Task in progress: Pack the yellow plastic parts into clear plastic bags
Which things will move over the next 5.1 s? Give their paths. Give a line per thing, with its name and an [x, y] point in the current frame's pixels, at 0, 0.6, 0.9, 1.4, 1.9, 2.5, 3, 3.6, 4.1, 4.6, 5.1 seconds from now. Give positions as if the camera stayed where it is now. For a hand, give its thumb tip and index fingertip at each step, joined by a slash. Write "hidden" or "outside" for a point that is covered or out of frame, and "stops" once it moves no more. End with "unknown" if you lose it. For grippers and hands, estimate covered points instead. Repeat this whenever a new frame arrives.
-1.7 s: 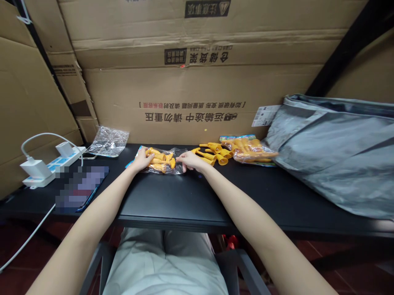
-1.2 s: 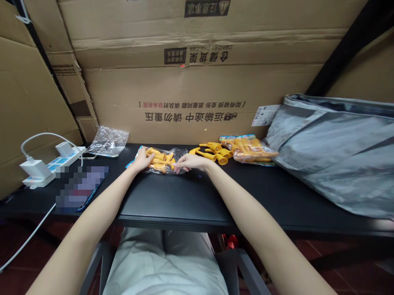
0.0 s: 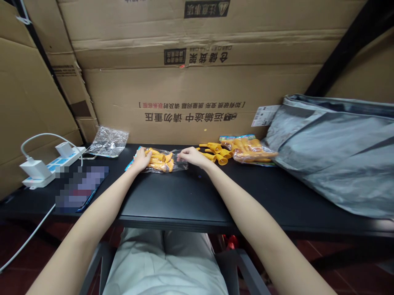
clear plastic bag filled with yellow parts: [158, 161] [158, 161] [157, 160] [154, 156] [153, 156] [152, 155] [153, 156] [157, 159] [160, 160] stops
yellow plastic toy leg: hidden [203, 159] [203, 159] [197, 165] [191, 169] [186, 166] [184, 152] [176, 158] [175, 159] [173, 161] [170, 161]
left hand: [150, 152]/[148, 149] [147, 151]/[146, 149] [147, 153]/[145, 150] [140, 151]/[139, 149] [140, 151]/[139, 149] [138, 150]/[137, 148] [139, 151]/[138, 149] [146, 153]/[144, 151] [152, 152]/[152, 149] [149, 148]/[151, 150] [157, 153]/[152, 149]
right hand: [177, 157]/[178, 162] [172, 164]/[171, 166] [174, 162]/[169, 160] [192, 155]/[191, 153] [191, 163]/[179, 157] [190, 164]/[186, 163] [191, 154]/[190, 154] [181, 160]/[182, 159] [178, 162]/[180, 161] [175, 162]/[176, 162] [174, 159]/[171, 154]

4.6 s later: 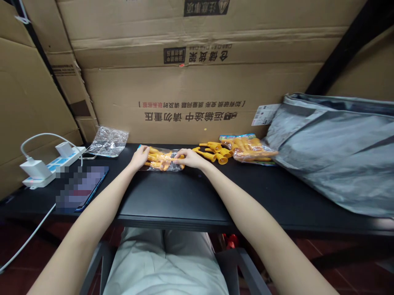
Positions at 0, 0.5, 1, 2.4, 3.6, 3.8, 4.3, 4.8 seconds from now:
clear plastic bag filled with yellow parts: [160, 160] [162, 161] [165, 161] [164, 160] [161, 162] [164, 163] [168, 168] [172, 170]
left hand: [149, 148]/[151, 149] [157, 153]/[152, 149] [157, 152]/[153, 150] [153, 147]/[152, 150] [152, 157]/[153, 147] [155, 156]/[155, 149] stops
right hand: [175, 162]/[176, 161] [174, 158]/[171, 153] [176, 159]/[177, 159] [174, 160]/[178, 165] [180, 157]/[181, 160] [184, 150]/[185, 154] [185, 150]/[185, 152] [187, 150]/[190, 149]

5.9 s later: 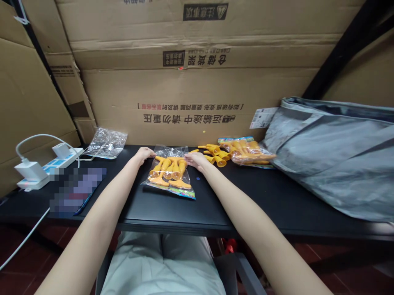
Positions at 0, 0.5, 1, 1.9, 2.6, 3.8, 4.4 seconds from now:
clear plastic bag filled with yellow parts: [169, 172] [169, 174] [168, 176] [165, 175] [164, 176] [168, 182] [169, 169]
left hand: [157, 155]/[154, 153] [155, 157]/[153, 154] [151, 158]/[152, 156] [146, 159]/[151, 161] [148, 158]/[152, 161] [157, 155]/[161, 158] [149, 155]/[153, 156]
right hand: [184, 156]/[185, 155] [183, 156]/[184, 155] [183, 158]/[185, 155] [185, 161]/[183, 161] [174, 158]/[184, 164] [172, 165]/[174, 168] [176, 157]/[175, 158]

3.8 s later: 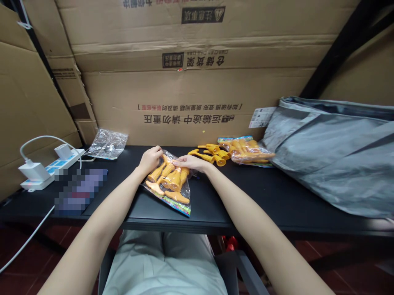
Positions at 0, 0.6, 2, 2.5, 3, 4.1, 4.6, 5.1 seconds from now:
clear plastic bag filled with yellow parts: [169, 181] [169, 168] [250, 138] [253, 142] [255, 147] stops
clear plastic bag with colorful header: [107, 145] [107, 145] [107, 145] [107, 145] [107, 145] [110, 145] [149, 147] [148, 150]
yellow plastic toy leg: [203, 156] [203, 156] [203, 156] [203, 156] [203, 156] [198, 154] [199, 154] [190, 157]
left hand: [158, 155]/[162, 158] [149, 155]/[154, 156] [149, 158]/[151, 156] unknown
right hand: [172, 164]/[174, 168] [176, 157]/[176, 158] [265, 141]/[268, 139] unknown

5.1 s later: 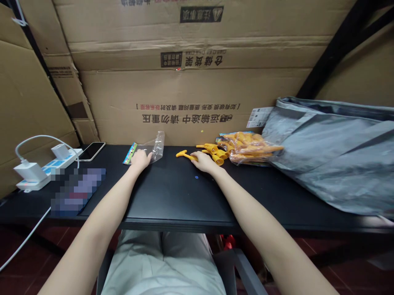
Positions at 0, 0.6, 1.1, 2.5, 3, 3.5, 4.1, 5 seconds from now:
clear plastic bag with colorful header: [147, 150] [138, 158] [143, 157] [155, 155] [160, 158] [168, 156] [167, 156] [162, 158]
yellow plastic toy leg: [188, 157] [188, 156] [185, 150] [175, 161] [165, 163] [160, 162] [155, 159] [155, 164]
left hand: [151, 153]/[144, 154] [150, 158]/[154, 157] [169, 165]/[162, 157] [170, 163]/[173, 163] [137, 152]/[133, 147] [146, 157]/[147, 151] [140, 154]/[141, 148] [149, 159]/[158, 153]
right hand: [192, 160]/[189, 155] [195, 161]/[196, 160] [190, 156]/[190, 154] [176, 164]/[173, 161] [172, 168]/[170, 166] unknown

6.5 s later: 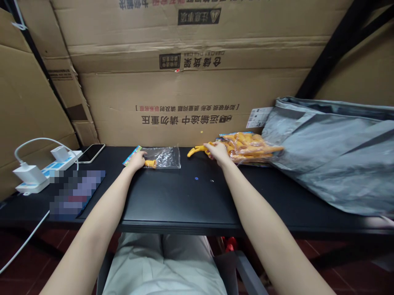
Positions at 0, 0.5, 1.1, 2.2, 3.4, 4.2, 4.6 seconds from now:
clear plastic bag with colorful header: [155, 158] [155, 158] [165, 163] [169, 161] [167, 162] [157, 158] [156, 158]
yellow plastic toy leg: [149, 163] [150, 163] [159, 168] [161, 166] [161, 167] [152, 163] [151, 163]
yellow plastic toy leg: [193, 155] [179, 157] [170, 160] [165, 155] [165, 156] [154, 152] [153, 152]
yellow plastic toy leg: hidden hidden [207, 151] [207, 151] [207, 151] [202, 147] [199, 148]
left hand: [142, 159]/[149, 154] [142, 159]/[148, 153] [153, 162]/[159, 154] [152, 157]/[157, 154] [156, 161]/[162, 155] [147, 159]/[152, 154] [145, 157]/[150, 154]

